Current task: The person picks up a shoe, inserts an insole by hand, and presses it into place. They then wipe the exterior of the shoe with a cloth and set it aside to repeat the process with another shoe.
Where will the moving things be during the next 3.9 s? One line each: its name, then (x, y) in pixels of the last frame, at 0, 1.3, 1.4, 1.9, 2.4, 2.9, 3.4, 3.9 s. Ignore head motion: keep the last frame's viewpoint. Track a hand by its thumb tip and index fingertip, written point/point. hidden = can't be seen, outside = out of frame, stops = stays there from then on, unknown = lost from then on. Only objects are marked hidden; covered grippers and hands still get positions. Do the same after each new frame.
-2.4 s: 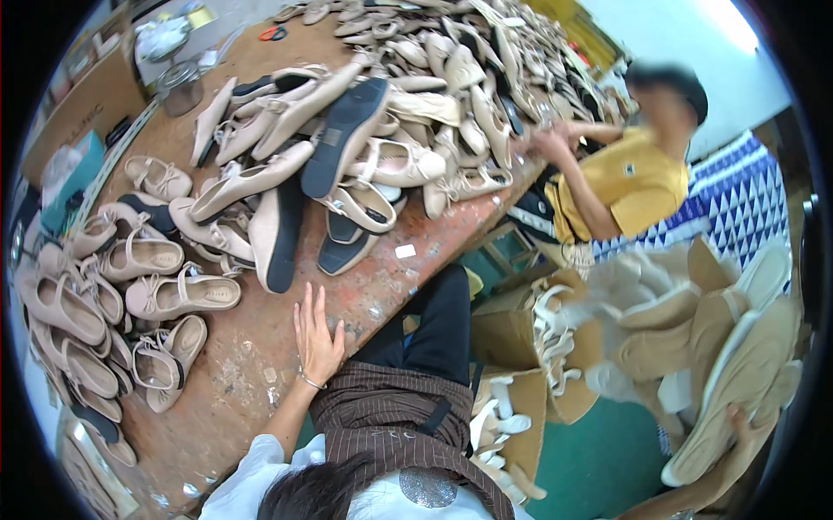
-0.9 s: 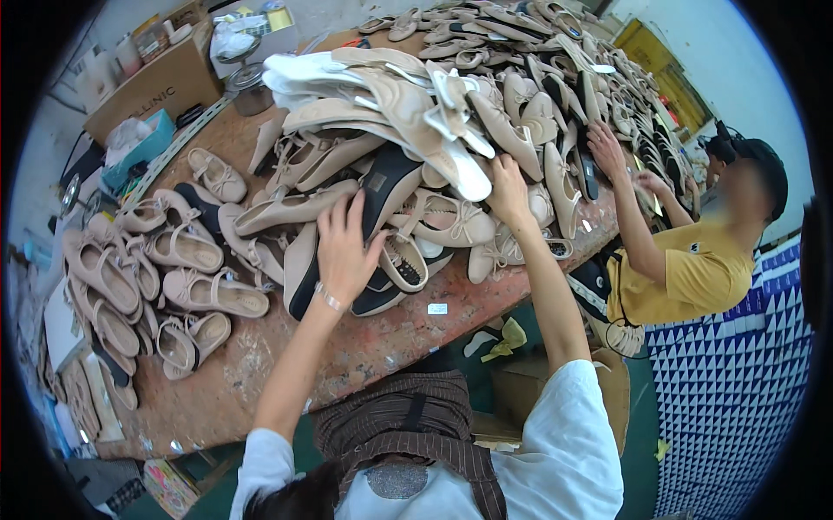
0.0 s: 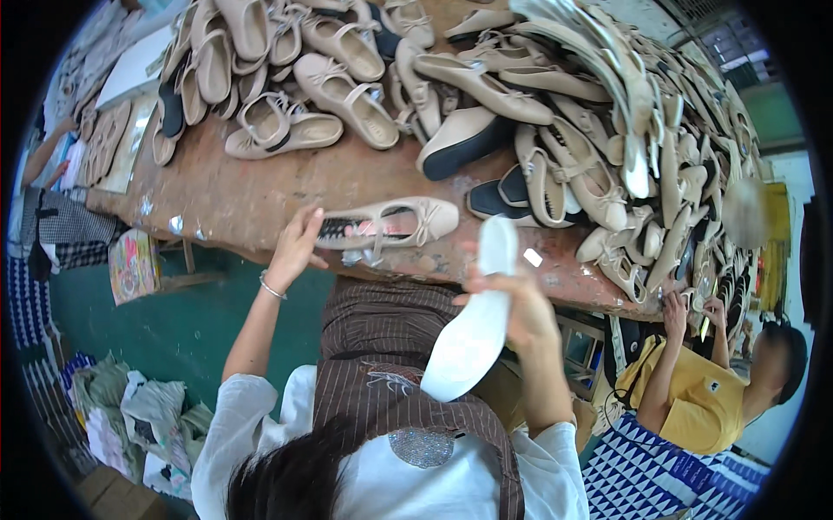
beige and white insole: (476, 312) (392, 227) (391, 226) (386, 229) stops
left hand: (316, 209)/(319, 209) (349, 254)/(320, 209) (349, 254)/(320, 209) (347, 244)/(323, 211) (341, 235)/(324, 214) (342, 234)/(324, 213) (327, 224)/(324, 213) (317, 232)/(320, 211)
right hand: (481, 286)/(467, 248) (372, 244)/(362, 237) (372, 242)/(362, 236) (366, 241)/(355, 233) (369, 243)/(357, 233) (367, 240)/(355, 233) (368, 258)/(340, 240) (374, 252)/(365, 245)

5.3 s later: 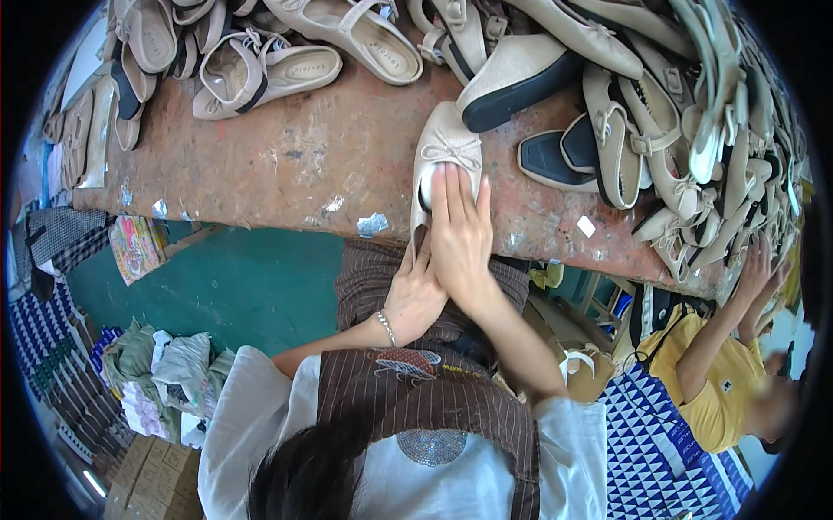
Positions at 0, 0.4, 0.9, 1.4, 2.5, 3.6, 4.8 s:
beige strap shoe: (442, 182) (442, 179) (432, 171) hidden outside hidden (90, 47)
beige and white insole: (440, 192) (436, 189) hidden hidden outside hidden hidden
left hand: (440, 284)/(445, 252) (439, 287)/(441, 256) (452, 262)/(445, 229) (68, 112)/(67, 88) outside unknown
right hand: (437, 203)/(441, 171) (435, 214)/(432, 179) (430, 210)/(426, 196) (755, 176)/(764, 162) (740, 185)/(763, 201) (561, 236)/(562, 213) (741, 132)/(750, 100)

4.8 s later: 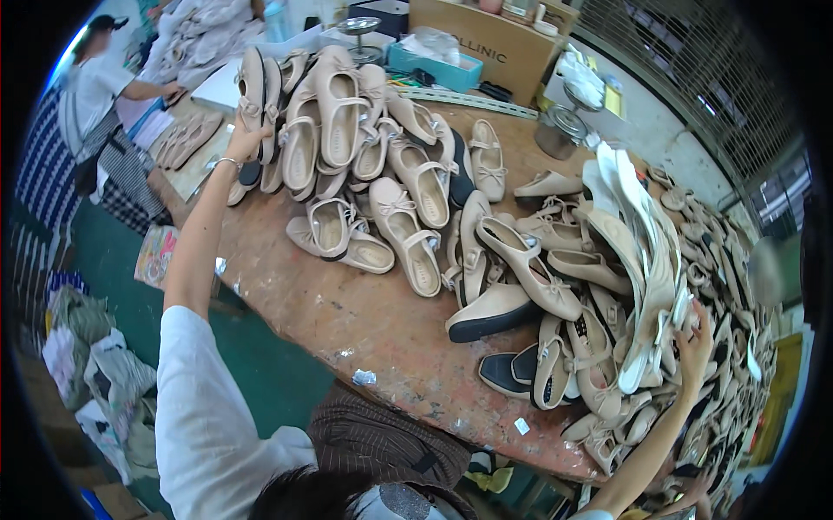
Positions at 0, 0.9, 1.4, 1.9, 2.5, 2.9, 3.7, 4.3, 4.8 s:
beige strap shoe: (527, 266) (541, 281) (408, 376) (407, 376) (400, 375) (397, 368) (402, 373) (442, 373) (444, 372)
beige and white insole: hidden (657, 315) (695, 343) (594, 430) (429, 400) (405, 379) (409, 380) (428, 399) (443, 375)
left hand: (269, 129)/(247, 107) (504, 271)/(510, 258) (376, 387)/(381, 382) (355, 362)/(356, 343) (358, 362)/(350, 332) (365, 364)/(356, 335) (357, 341)/(357, 339) (399, 442)/(415, 415) (402, 429)/(418, 402)
right hand: (680, 337)/(693, 305) (656, 340)/(673, 326) (681, 340)/(687, 334) (589, 406)/(622, 368) (420, 408)/(417, 389) (391, 382)/(389, 372) (401, 392)/(400, 372) (420, 413)/(427, 404) (439, 381)/(455, 360)

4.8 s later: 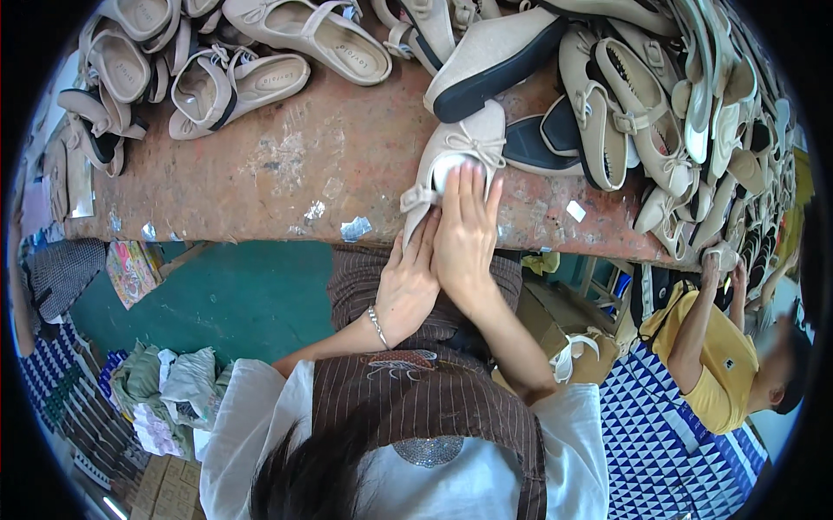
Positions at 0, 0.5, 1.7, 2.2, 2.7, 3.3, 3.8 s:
beige strap shoe: (495, 64) (495, 64) (495, 64) (478, 144) (377, 195) stops
beige and white insole: hidden hidden (725, 83) (723, 222) (488, 221) (391, 199) (391, 199)
left hand: (434, 268)/(437, 225) (429, 271)/(431, 240) (129, 20)/(123, 16) (418, 188)/(428, 179) (311, 214)/(295, 192) (331, 201)/(299, 173) (317, 179)/(308, 172)
right hand: (451, 189)/(460, 152) (445, 182)/(459, 149) (711, 92)/(732, 96) (732, 215)/(717, 169) (470, 234)/(469, 190) (375, 212)/(367, 197) (365, 213)/(342, 194)

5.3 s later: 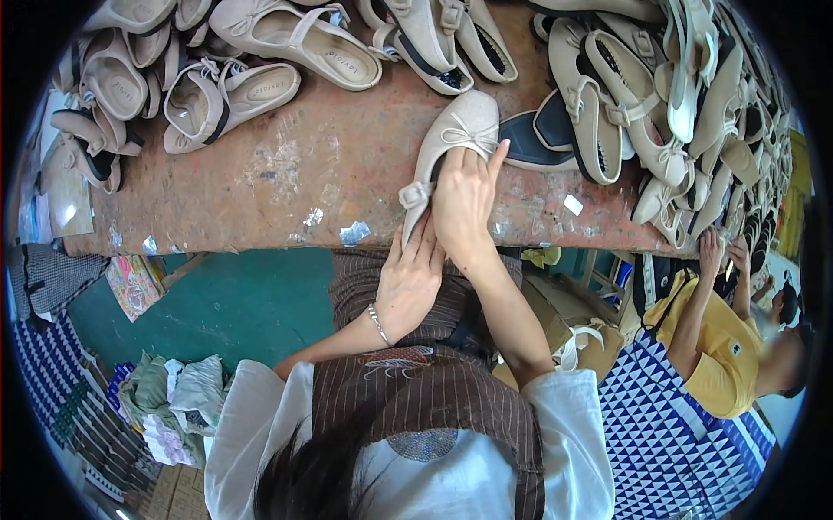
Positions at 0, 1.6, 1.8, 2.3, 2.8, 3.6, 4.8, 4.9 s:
beige strap shoe: hidden (700, 77) (725, 70) (723, 103) (189, 7) hidden hidden hidden
beige strap shoe: (423, 29) (423, 29) (423, 29) (423, 29) (423, 29) (423, 29) (404, 185) (400, 186)
beige and white insole: hidden hidden hidden hidden hidden (730, 74) (702, 120) (685, 85)
right hand: (444, 192)/(460, 152) (686, 133)/(697, 123) (728, 116)/(741, 114) (726, 134)/(737, 139) (477, 45)/outside (748, 91)/(757, 86) (734, 61)/(682, 9) (701, 38)/outside

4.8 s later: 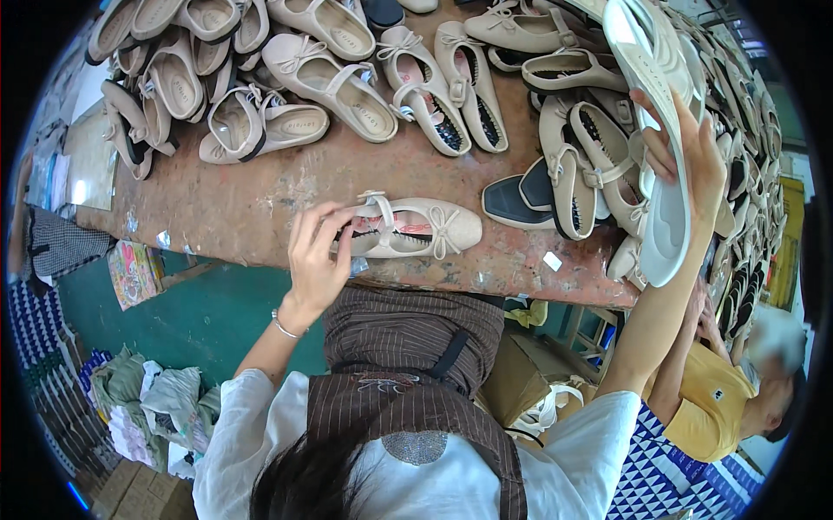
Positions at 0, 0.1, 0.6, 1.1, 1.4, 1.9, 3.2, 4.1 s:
beige strap shoe: (404, 227) (400, 227) (410, 224) (410, 224) (410, 224) (385, 214) (396, 233) (395, 200)
beige and white insole: (664, 175) (648, 145) (629, 175) (642, 251) (482, 254) (410, 236) (412, 242) (397, 206)
beige and white insole: (640, 65) (646, 48) (632, 56) (600, 113) stops
left hand: (346, 229)/(352, 210) (351, 240)/(355, 227) (605, 135)/(640, 105) (504, 79)/(518, 35) (316, 228)/(297, 204) (361, 248)/(332, 207) (332, 245)/(332, 247) (412, 299)/(413, 268)
right hand: (694, 115)/(654, 75) (662, 101)/(653, 61) (613, 109)/(643, 74) (656, 234)/(647, 181) (467, 262)/(465, 224) (398, 247)/(386, 231) (446, 196)/(462, 167) (399, 225)/(398, 191)

